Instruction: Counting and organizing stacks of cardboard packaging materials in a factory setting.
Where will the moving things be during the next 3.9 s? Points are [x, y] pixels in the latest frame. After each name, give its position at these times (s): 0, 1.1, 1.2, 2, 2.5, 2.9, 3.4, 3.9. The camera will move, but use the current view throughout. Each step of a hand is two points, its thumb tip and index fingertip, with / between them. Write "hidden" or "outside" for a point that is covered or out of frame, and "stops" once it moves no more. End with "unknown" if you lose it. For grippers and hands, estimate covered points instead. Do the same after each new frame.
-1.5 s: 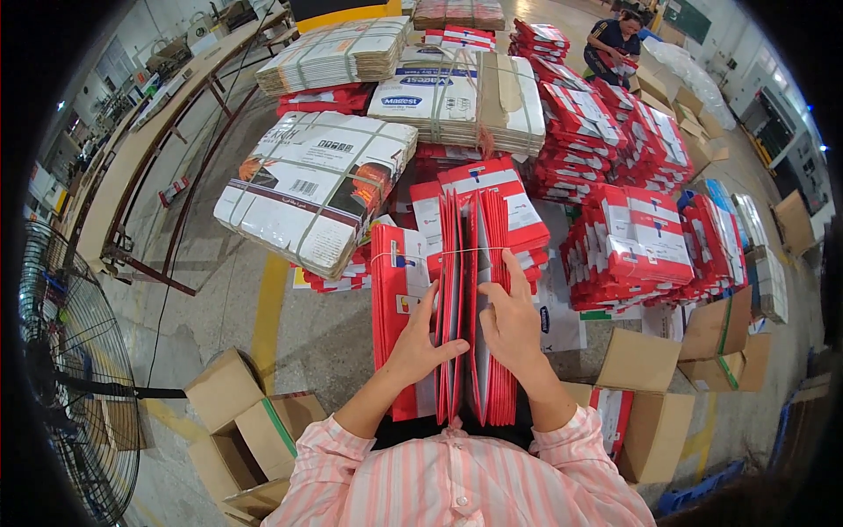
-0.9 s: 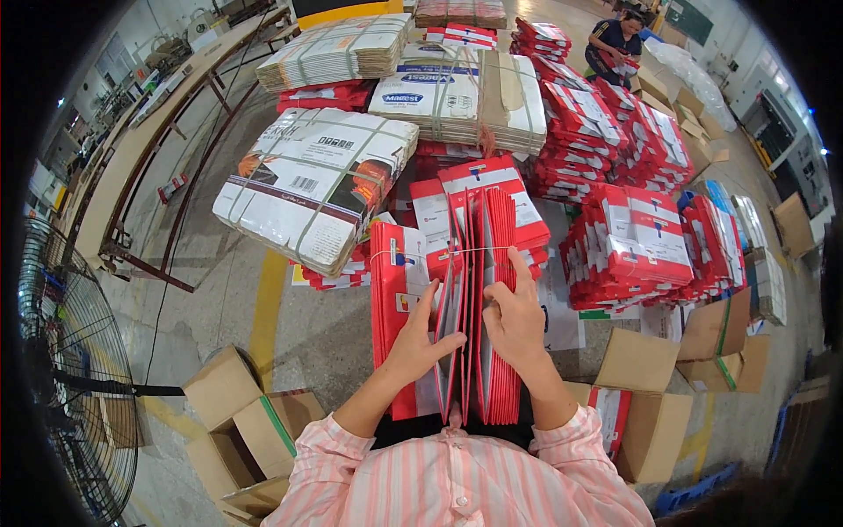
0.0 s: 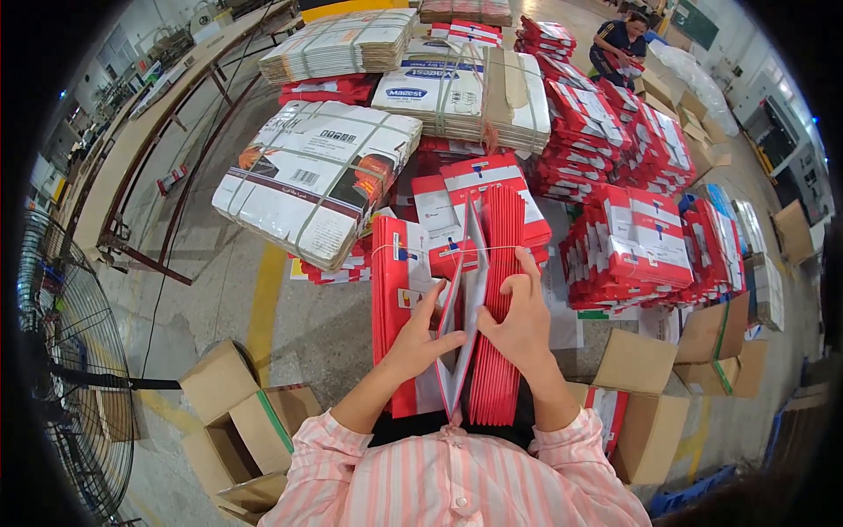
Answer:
tied bundle of red-and-white flat cartons: [485, 306] [554, 325] stops
tied bundle of red-and-white flat cartons: [399, 308] [467, 303] [466, 304] [459, 303] [461, 302] [468, 303] stops
left hand: [466, 337]/[442, 283] [481, 321]/[449, 277] [478, 323]/[450, 279] [457, 318]/[432, 274] [465, 321]/[438, 275] [465, 322]/[442, 276] stops

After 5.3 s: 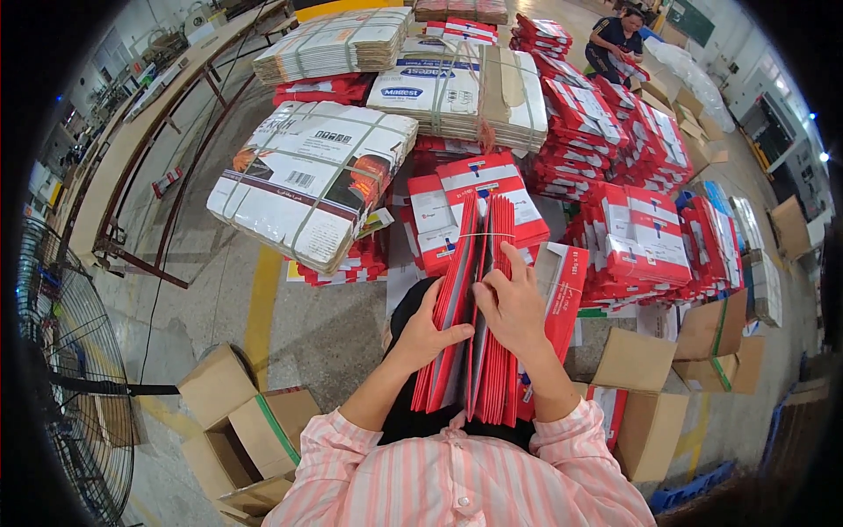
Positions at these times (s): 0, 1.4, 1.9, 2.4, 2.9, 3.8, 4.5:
tied bundle of red-and-white flat cartons: [556, 323] [556, 323] [514, 319] [590, 359] [591, 432] [644, 453] hidden
tied bundle of red-and-white flat cartons: [472, 308] [475, 312] [397, 325] [392, 319] [379, 306] [622, 412] [612, 426]
left hand: [472, 330]/[447, 277] [443, 304]/[440, 284] [377, 320]/[358, 280] [349, 303]/[337, 273] [342, 284]/[331, 253] [583, 415]/[596, 418] [462, 335]/[485, 297]
right hand: [484, 293]/[492, 287] [476, 299]/[475, 275] [532, 342]/[544, 326] [609, 409]/[606, 397] [600, 465]/[595, 459] [621, 435]/[608, 408] [602, 432]/[600, 426]

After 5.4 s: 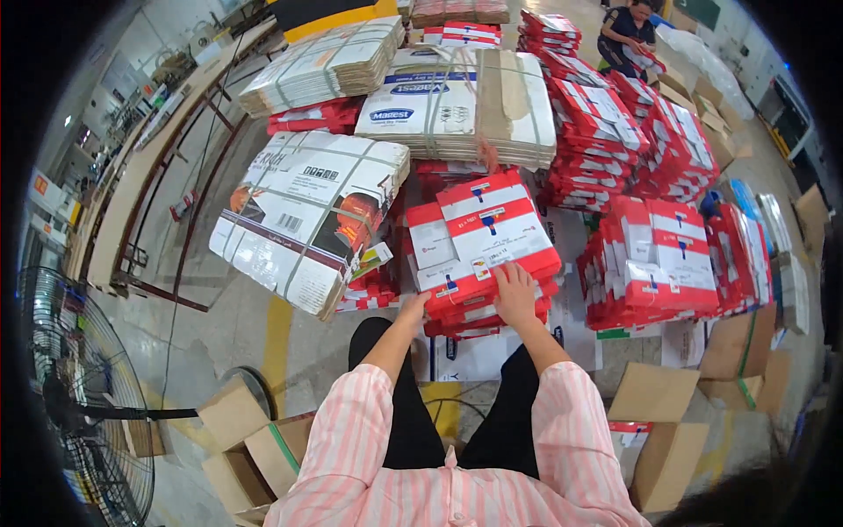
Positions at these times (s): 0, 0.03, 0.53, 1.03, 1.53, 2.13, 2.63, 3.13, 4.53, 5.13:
tied bundle of red-and-white flat cartons: [479, 241] [489, 242] [490, 242] [567, 263] [669, 341] [628, 334] [524, 342] [515, 341] [458, 351] [471, 351]
tied bundle of red-and-white flat cartons: hidden hidden hidden [474, 253] [483, 255] [473, 271] [418, 358] [409, 378] [369, 382] [369, 382]
left hand: [425, 297]/[424, 296] [436, 296]/[435, 298] [444, 285]/[447, 293] [448, 233]/[437, 218] [464, 230]/[458, 217] [429, 281]/[417, 253] [410, 367]/[393, 339] [388, 378]/[366, 341] [436, 381]/[416, 329] [434, 380]/[420, 328]
right hand: [497, 297]/[499, 273] [503, 299]/[504, 273] [508, 292]/[509, 262] [597, 299]/[616, 275] [688, 393]/[700, 384] [679, 366]/[690, 350] [521, 348]/[542, 331] [502, 354]/[525, 327] [509, 366]/[497, 340] [491, 362]/[505, 344]

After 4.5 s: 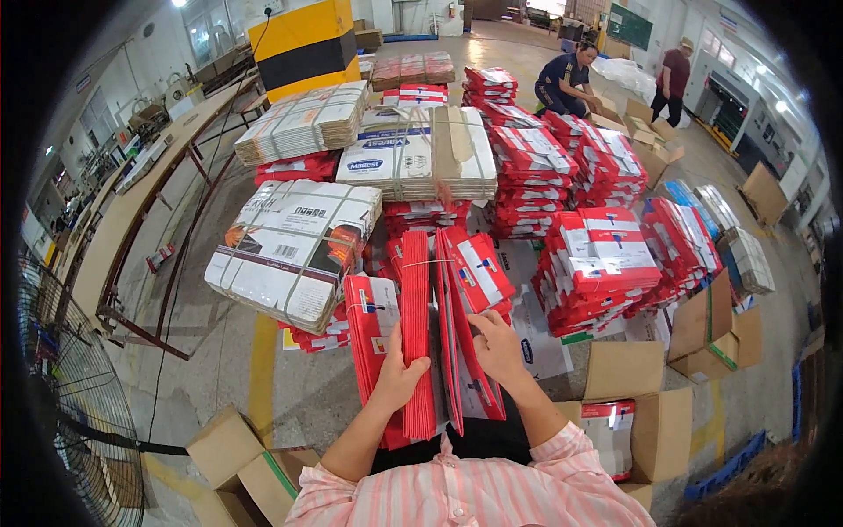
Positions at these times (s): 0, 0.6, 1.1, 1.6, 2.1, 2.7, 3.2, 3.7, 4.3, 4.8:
tied bundle of red-and-white flat cartons: [437, 336] [450, 331] [436, 339] [443, 336] [448, 338] [446, 331] [445, 333] [447, 332] [448, 332] [456, 332]
left hand: [424, 359]/[401, 320] [422, 359]/[404, 317] [411, 358]/[398, 319] [421, 359]/[406, 317] [438, 362]/[416, 319] [441, 364]/[413, 322] [442, 367]/[413, 322] stops
right hand: [483, 336]/[469, 314] [468, 331]/[476, 316] [460, 335]/[443, 307] [449, 328]/[457, 316] [464, 324]/[465, 316] [459, 330]/[466, 322] [460, 332]/[464, 323] [461, 331]/[463, 322] [457, 332]/[463, 325] [469, 333]/[469, 322]

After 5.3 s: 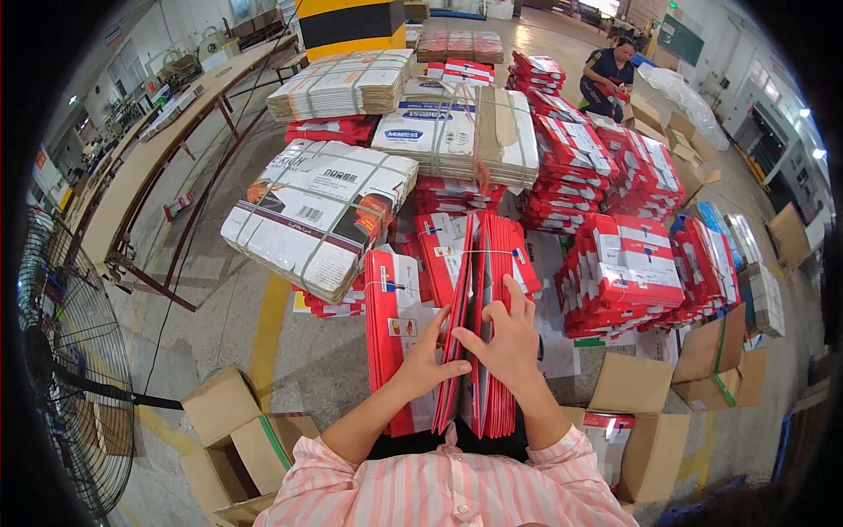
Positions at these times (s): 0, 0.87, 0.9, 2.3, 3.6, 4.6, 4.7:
tied bundle of red-and-white flat cartons: [481, 325] [485, 326] [487, 326] [537, 350] stops
tied bundle of red-and-white flat cartons: [396, 329] [396, 329] [396, 329] [449, 332] [441, 333] stops
left hand: [470, 368]/[446, 307] [457, 347]/[442, 308] [453, 349]/[436, 307] [452, 352]/[435, 310] [456, 357]/[433, 308] [450, 352]/[428, 308] [447, 349]/[426, 308]
right hand: [470, 330]/[492, 322] [481, 330]/[493, 312] [484, 329]/[495, 312] [488, 330]/[479, 307] [462, 330]/[474, 319] [473, 330]/[473, 319] [476, 330]/[477, 319]

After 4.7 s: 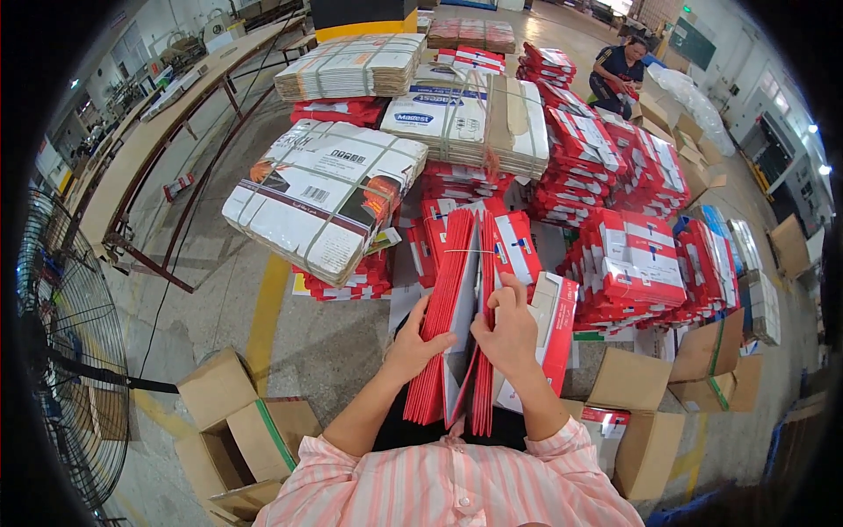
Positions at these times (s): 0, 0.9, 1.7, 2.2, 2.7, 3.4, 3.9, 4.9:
tied bundle of red-and-white flat cartons: [547, 343] [547, 343] [547, 343] [547, 343] [547, 343] [547, 343] [547, 343] [607, 374]
tied bundle of red-and-white flat cartons: [454, 321] [457, 322] [459, 322] [461, 322] [463, 323] [464, 323] [469, 325] [391, 322]
left hand: [454, 336]/[433, 294] [461, 341]/[438, 292] [457, 338]/[439, 294] [460, 340]/[441, 294] [459, 337]/[439, 293] [454, 329]/[441, 295] [439, 317]/[440, 298] [365, 318]/[353, 290]
right hand: [485, 318]/[487, 307] [465, 317]/[482, 307] [469, 317]/[484, 309] [471, 317]/[481, 311] [477, 318]/[478, 307] [469, 318]/[476, 311] [471, 319]/[469, 306] [611, 417]/[622, 403]

